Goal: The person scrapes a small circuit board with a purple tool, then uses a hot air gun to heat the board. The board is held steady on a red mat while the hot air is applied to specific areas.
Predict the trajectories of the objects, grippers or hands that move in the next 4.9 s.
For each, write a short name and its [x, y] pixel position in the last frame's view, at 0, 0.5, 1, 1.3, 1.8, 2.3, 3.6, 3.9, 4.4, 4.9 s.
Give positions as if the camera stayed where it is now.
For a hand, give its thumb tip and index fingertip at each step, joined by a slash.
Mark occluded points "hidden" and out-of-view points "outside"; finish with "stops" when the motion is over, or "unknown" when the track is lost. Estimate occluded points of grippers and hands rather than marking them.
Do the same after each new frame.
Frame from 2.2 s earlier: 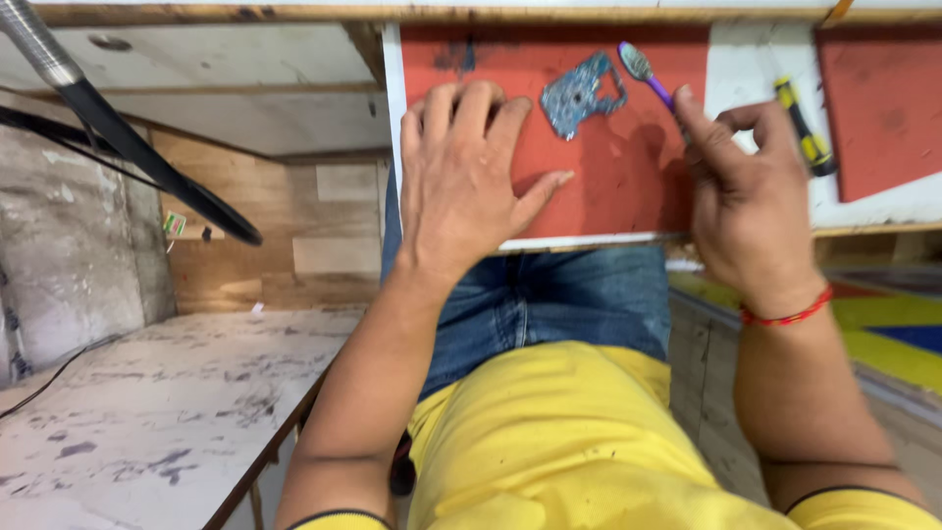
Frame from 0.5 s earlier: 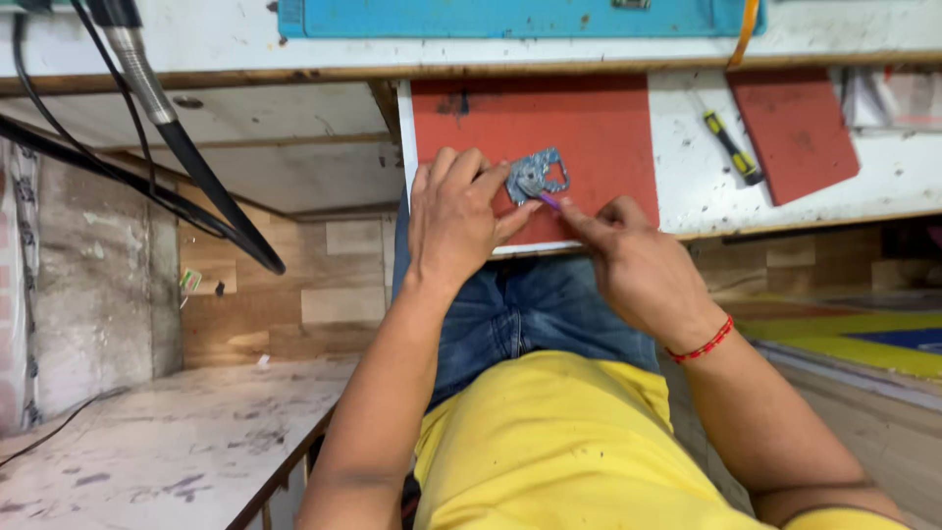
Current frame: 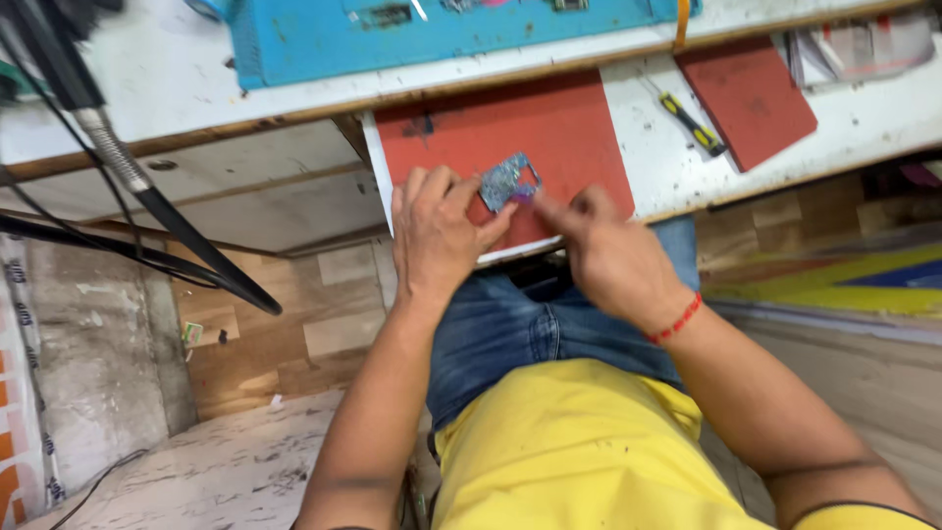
small blue circuit board: [508, 181] [500, 188] [507, 182] [508, 179] [505, 167] [515, 165] [518, 166] [514, 160] [515, 175] [486, 165]
purple toothbrush: [530, 193] [529, 184] [539, 157] [529, 162] [528, 162] [528, 178] [518, 177] [531, 159] [530, 175] [519, 167]
left hand: [510, 215]/[480, 182] [499, 219]/[472, 188] [507, 214]/[482, 178] [509, 213]/[473, 184] [514, 203]/[472, 175] [505, 197]/[465, 161] [520, 194]/[477, 155] [521, 189]/[481, 150] [514, 202]/[490, 160] [501, 185]/[453, 177]
right hand: [575, 243]/[542, 204] [583, 215]/[536, 177] [590, 177]/[548, 154] [591, 183]/[546, 161] [595, 196]/[545, 167] [585, 211]/[536, 171] [594, 186]/[529, 170] [590, 173]/[535, 151] [582, 203]/[543, 178] [583, 205]/[532, 169]

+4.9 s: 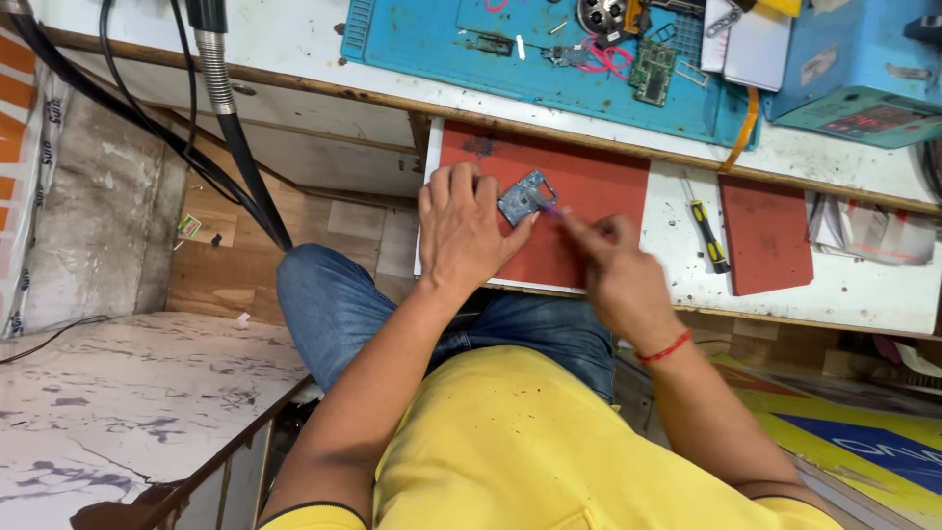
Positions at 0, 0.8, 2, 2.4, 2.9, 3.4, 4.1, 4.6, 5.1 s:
purple toothbrush: [553, 211] [543, 222] [536, 208] [545, 200] [532, 217] [556, 203] [547, 222] [542, 192] [539, 220]
left hand: [531, 219]/[493, 195] [531, 226]/[511, 195] [526, 227]/[507, 200] [525, 228]/[506, 207] [525, 228]/[509, 199] [526, 226]/[512, 208] stops
right hand: [594, 266]/[564, 218] [597, 267]/[558, 225] [579, 257]/[548, 207] [589, 251]/[554, 203] [583, 255]/[545, 212] [590, 250]/[559, 203] [598, 269]/[558, 221] [582, 240]/[550, 184] [573, 247]/[547, 201]

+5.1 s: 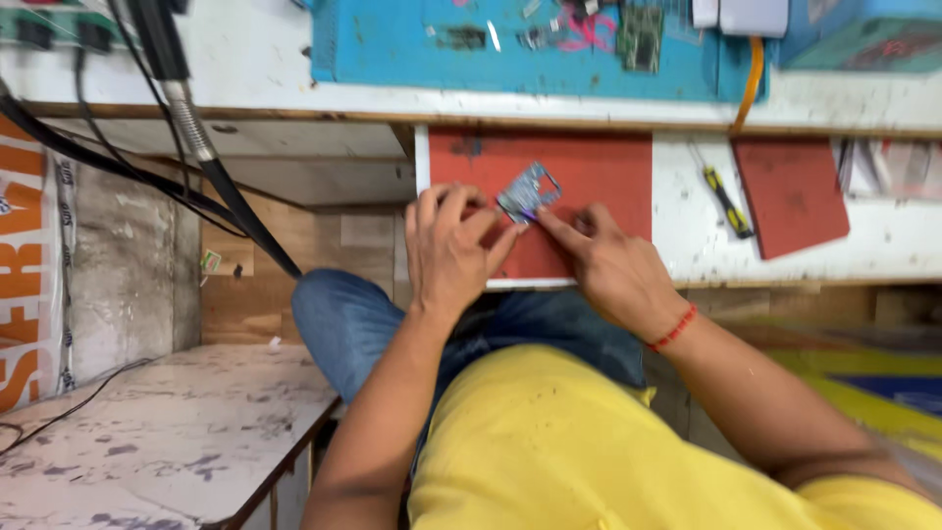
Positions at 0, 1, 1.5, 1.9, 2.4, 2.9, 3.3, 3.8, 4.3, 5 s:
purple toothbrush: [530, 215] [556, 193] [557, 181] [549, 203] [556, 199] [555, 196] [546, 226] [533, 197] [549, 187] [543, 195]
left hand: [519, 222]/[497, 213] [533, 216]/[507, 185] [527, 230]/[498, 201] [529, 235]/[496, 206] [529, 234]/[494, 208] [531, 230]/[493, 207] [529, 234]/[496, 207] [526, 238]/[495, 210] stops
right hand: [570, 237]/[535, 193] [600, 232]/[567, 191] [601, 226]/[569, 185] [599, 246]/[559, 202] [606, 248]/[568, 201] [600, 237]/[569, 202] [599, 258]/[556, 221] [579, 248]/[543, 201] [597, 230]/[563, 191] [591, 238]/[557, 202]

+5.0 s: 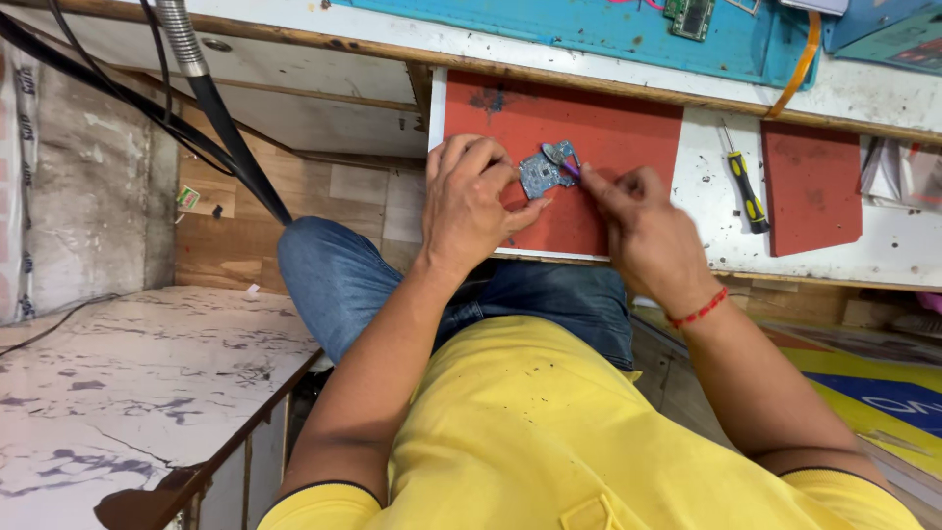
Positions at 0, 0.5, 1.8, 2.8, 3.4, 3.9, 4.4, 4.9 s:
small blue circuit board: [546, 171] [552, 182] [545, 172] [555, 166] [554, 166] [548, 169] [540, 170] [570, 163]
purple toothbrush: [573, 169] [561, 204] [576, 159] [558, 178] [556, 179] [570, 169] [573, 161] [564, 176]
left hand: [545, 205]/[517, 184] [544, 215]/[523, 163] [543, 206]/[521, 174] [544, 207]/[521, 185] [544, 204]/[522, 180] [540, 209]/[523, 171] [537, 202]/[519, 166] [563, 287]/[520, 223]
right hand: [615, 220]/[587, 178] [604, 231]/[563, 185] [611, 216]/[587, 167] [602, 225]/[566, 178] [602, 225]/[566, 180] [608, 214]/[581, 171] [610, 215]/[585, 163] [611, 226]/[579, 177]

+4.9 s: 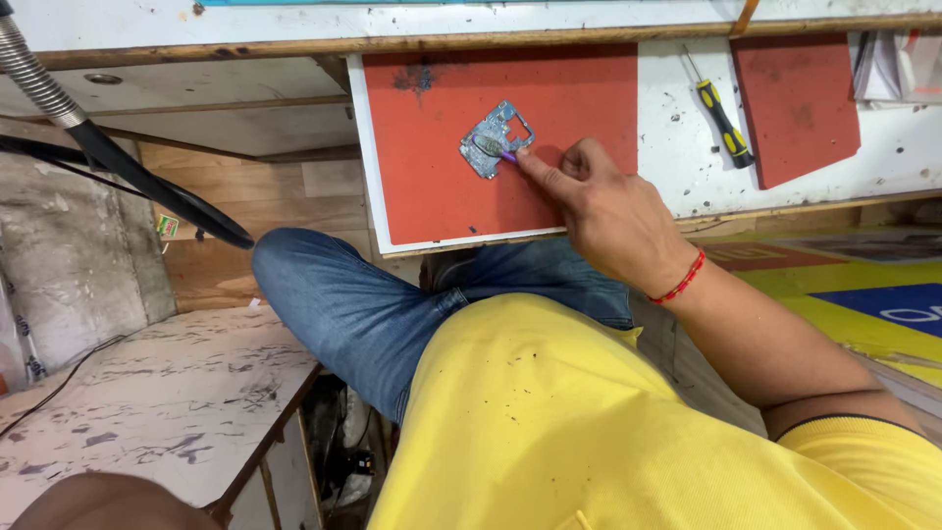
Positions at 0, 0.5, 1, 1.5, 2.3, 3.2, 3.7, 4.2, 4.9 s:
purple toothbrush: [509, 155] [523, 146] [519, 149] [527, 130] [509, 163] [519, 162] [522, 157] [539, 135] [552, 91]
left hand: [487, 309]/[409, 250] [476, 413]/[360, 327] [521, 380]/[419, 272] [511, 189]/[483, 134] [500, 189]/[470, 161] [503, 191]/[471, 164] [499, 189]/[467, 166] [493, 180]/[461, 158] [227, 128]/[125, 103]
right hand: [572, 199]/[526, 153] [575, 186]/[536, 146] [565, 184]/[531, 145] [579, 175]/[539, 124] [565, 200]/[516, 152] [574, 200]/[524, 159] [584, 200]/[534, 151] [587, 171]/[549, 131] [565, 104]/[564, 88]

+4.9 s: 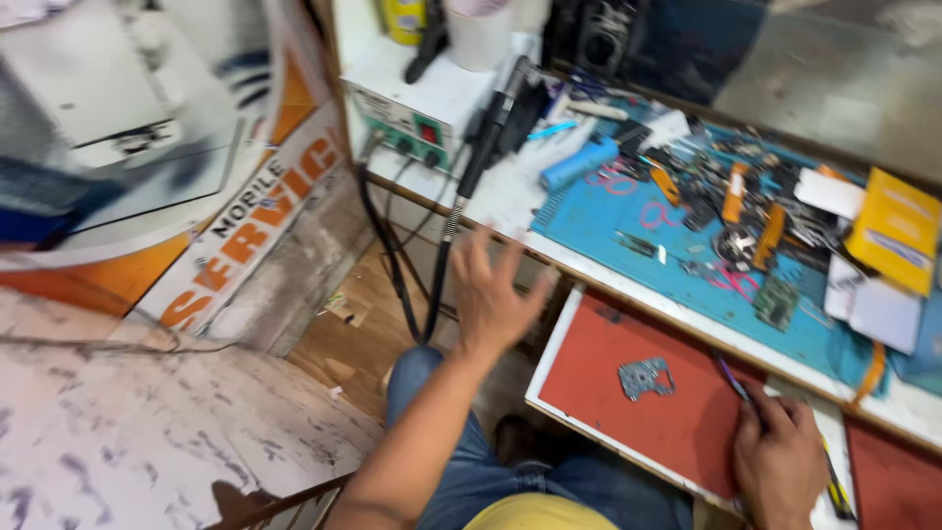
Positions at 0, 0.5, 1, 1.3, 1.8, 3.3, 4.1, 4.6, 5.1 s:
small blue circuit board: [645, 378] [645, 378] [645, 378] [645, 378] [645, 378] [675, 391] stops
purple toothbrush: [737, 387] [765, 408] [795, 436] [795, 436] [795, 436] [795, 436] hidden hidden hidden
black hot air gun: [487, 140] [521, 104] [667, 415] [655, 401] [575, 356] [566, 388] [574, 397] [569, 390] [569, 391]
left hand: [546, 275]/[518, 237] [518, 142]/[496, 128] [660, 422]/[659, 384] [691, 477]/[672, 381] [638, 369]/[636, 356] [645, 392]/[636, 369] [655, 407]/[650, 384] stops
right hand: [744, 403]/[748, 392] [763, 414]/[769, 403] [689, 446]/[726, 423] [642, 434]/[681, 403] [727, 430]/[728, 375] [694, 410]/[693, 373] [690, 411]/[690, 371] stops

